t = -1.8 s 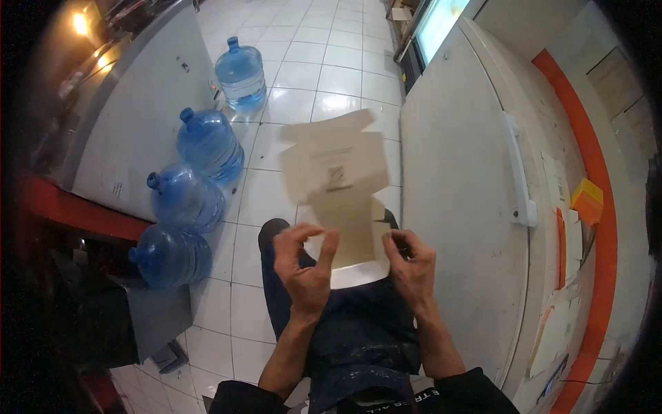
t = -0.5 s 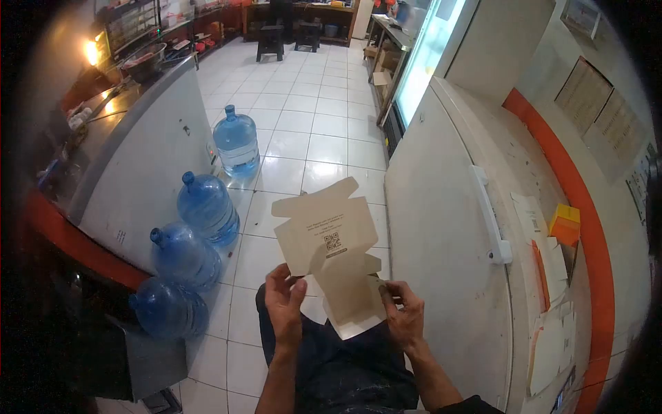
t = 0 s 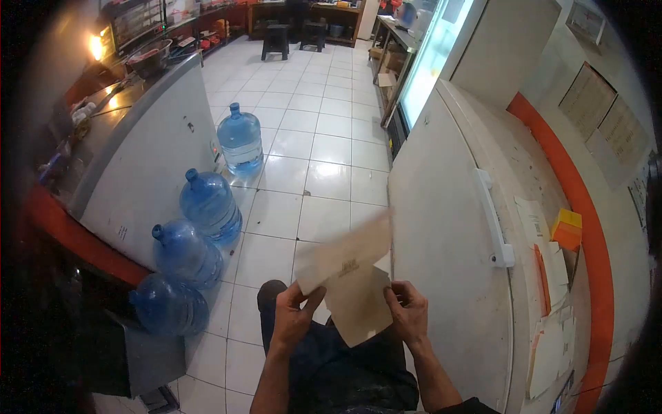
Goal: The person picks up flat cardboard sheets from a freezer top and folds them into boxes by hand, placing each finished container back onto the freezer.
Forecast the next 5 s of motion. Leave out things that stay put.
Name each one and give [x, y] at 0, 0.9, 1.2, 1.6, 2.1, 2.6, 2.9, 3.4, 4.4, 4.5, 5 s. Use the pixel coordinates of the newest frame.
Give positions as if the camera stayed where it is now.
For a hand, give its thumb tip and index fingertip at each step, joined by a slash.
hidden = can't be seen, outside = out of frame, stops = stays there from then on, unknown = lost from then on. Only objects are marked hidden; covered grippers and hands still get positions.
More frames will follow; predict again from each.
yellow and orange cardboard box: [350, 277] [362, 284] [341, 271] [342, 270] [336, 272] [340, 275] [348, 281] [363, 316] [327, 305] [333, 308] [313, 299]
left hand: [324, 288]/[327, 279] [348, 297]/[347, 298] [328, 278]/[329, 278] [330, 281]/[327, 275] [329, 293]/[330, 281] [333, 293]/[335, 285] [342, 297]/[342, 289] [350, 320]/[357, 296] [337, 305]/[339, 303] [337, 306]/[339, 303] [343, 313]/[342, 306]
right hand: [387, 287]/[389, 284] [387, 288]/[389, 284] [388, 289]/[389, 279] [384, 288]/[385, 286] [381, 290]/[383, 283] [377, 300]/[375, 283] [380, 303]/[374, 281] [383, 301]/[384, 288] [347, 323]/[350, 297] [349, 324]/[356, 302] [354, 310]/[357, 309]

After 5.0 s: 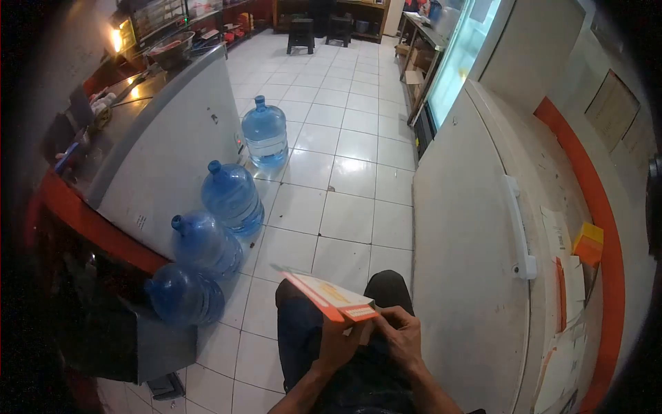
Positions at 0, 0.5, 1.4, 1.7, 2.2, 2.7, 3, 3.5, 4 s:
yellow and orange cardboard box: [333, 300] [346, 309] [337, 298] [341, 295] [339, 295] [366, 315] [354, 303] [357, 283] [365, 294]
left hand: [363, 317]/[362, 309] [371, 321]/[373, 311] [368, 322]/[368, 311] [369, 323]/[371, 314] [344, 320]/[346, 313] [330, 312]/[336, 309] [375, 326]/[373, 305] [374, 312]/[377, 299] [377, 314]/[386, 294]
right hand: [374, 314]/[377, 313] [377, 310]/[380, 316] [378, 312]/[376, 313] [384, 313]/[380, 309] [408, 303]/[402, 297] [389, 300]/[386, 289] [384, 307]/[386, 283] [381, 307]/[386, 290] [399, 299]/[394, 296]

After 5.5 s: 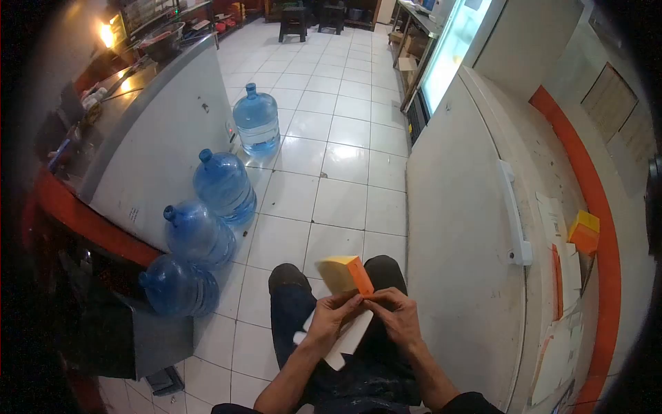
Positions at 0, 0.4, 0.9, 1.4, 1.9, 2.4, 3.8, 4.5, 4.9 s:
yellow and orange cardboard box: [344, 292] [385, 283] [616, 243] [587, 232] stops
printed cardboard box blank: [567, 278] [567, 278] [567, 278] [567, 278] [567, 278] [568, 286] [370, 334] [378, 321] [372, 319]
left hand: [360, 298]/[362, 290] [381, 314]/[380, 303] [361, 301]/[367, 291] [346, 296]/[349, 290] [344, 289]/[348, 284] [333, 295]/[337, 292] [284, 289]/[288, 274] [373, 293]/[369, 279] [394, 302]/[389, 282]
right hand: [368, 303]/[368, 296] [385, 309]/[412, 260] [616, 260]/[642, 213] [591, 242]/[594, 206] [571, 251]/[577, 234] [564, 269]/[560, 266] [432, 312]/[431, 309] [417, 306]/[417, 295] [405, 303]/[410, 299]

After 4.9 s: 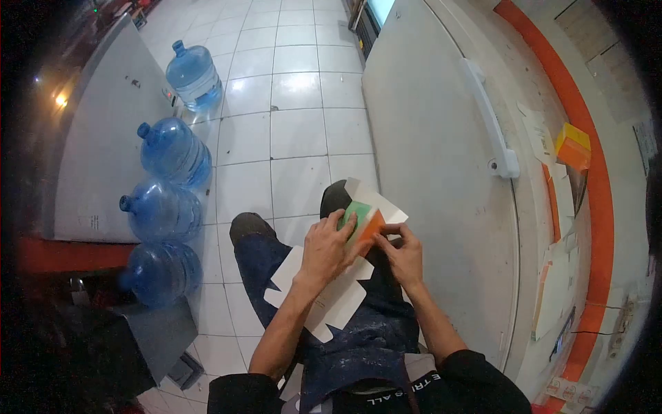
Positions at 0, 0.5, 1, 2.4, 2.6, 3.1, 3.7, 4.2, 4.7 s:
printed cardboard box blank: [341, 259] [338, 257] [338, 260] [323, 293] [320, 290] [322, 289] [323, 287] [308, 267] [275, 231]
left hand: [362, 234]/[354, 211] [343, 216]/[347, 201] [353, 218]/[351, 210] [330, 235]/[340, 223] [322, 230]/[330, 217] [331, 232]/[333, 221] [331, 226]/[339, 219] [361, 231]/[350, 211] [317, 226]/[315, 209]
right hand: [377, 233]/[383, 226] [416, 220]/[402, 199] [395, 223]/[391, 216] [377, 241]/[367, 233] [381, 232]/[373, 231] [379, 233]/[373, 233] [371, 237]/[362, 226] [376, 220]/[375, 206] [311, 251]/[327, 203]

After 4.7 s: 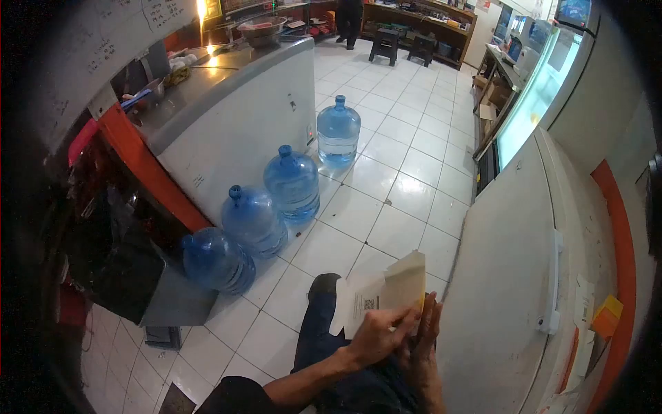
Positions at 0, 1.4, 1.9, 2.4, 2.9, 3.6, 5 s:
printed cardboard box blank: [385, 302] [404, 299] [407, 295] [420, 296] [427, 299] [427, 306] [403, 314]
left hand: [416, 314]/[418, 302] [412, 323]/[424, 306] [409, 319]/[421, 302] [418, 325]/[427, 307] [398, 334]/[412, 334] [411, 342]/[413, 341] [414, 332]/[410, 340]
right hand: [398, 328]/[436, 301] [428, 314]/[429, 323] [424, 316]/[422, 317] [438, 321]/[434, 317] [464, 321]/[457, 319] [428, 347]/[422, 350] [434, 329]/[438, 317]

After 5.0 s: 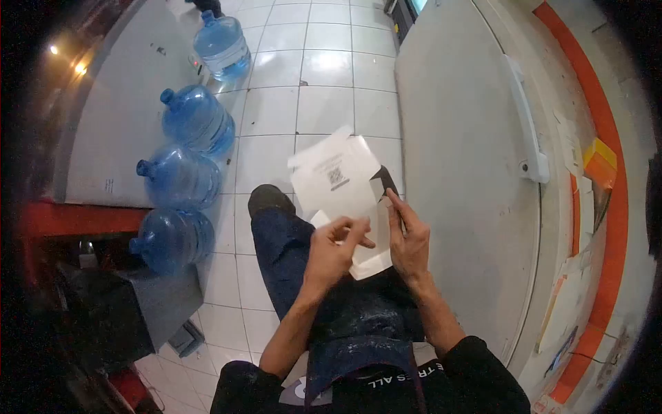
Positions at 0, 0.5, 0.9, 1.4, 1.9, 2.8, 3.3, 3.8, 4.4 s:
printed cardboard box blank: [344, 202] [324, 188] [323, 196] [329, 188] [338, 176] [352, 166] [343, 180] [332, 180] [334, 190]
left hand: [366, 221]/[368, 229] [343, 189]/[347, 193] [351, 205]/[348, 195] [358, 205]/[352, 191] [370, 208]/[366, 193] [380, 202]/[378, 190] [369, 203]/[369, 189] [364, 212]/[371, 187] [339, 222]/[344, 212]
right hand: [390, 207]/[391, 190] [372, 208]/[375, 198] [367, 194]/[361, 198] [368, 193]/[364, 200] [380, 194]/[378, 204] [387, 189]/[382, 197] [383, 193]/[378, 197] [380, 202]/[377, 200] [400, 199]/[392, 198]

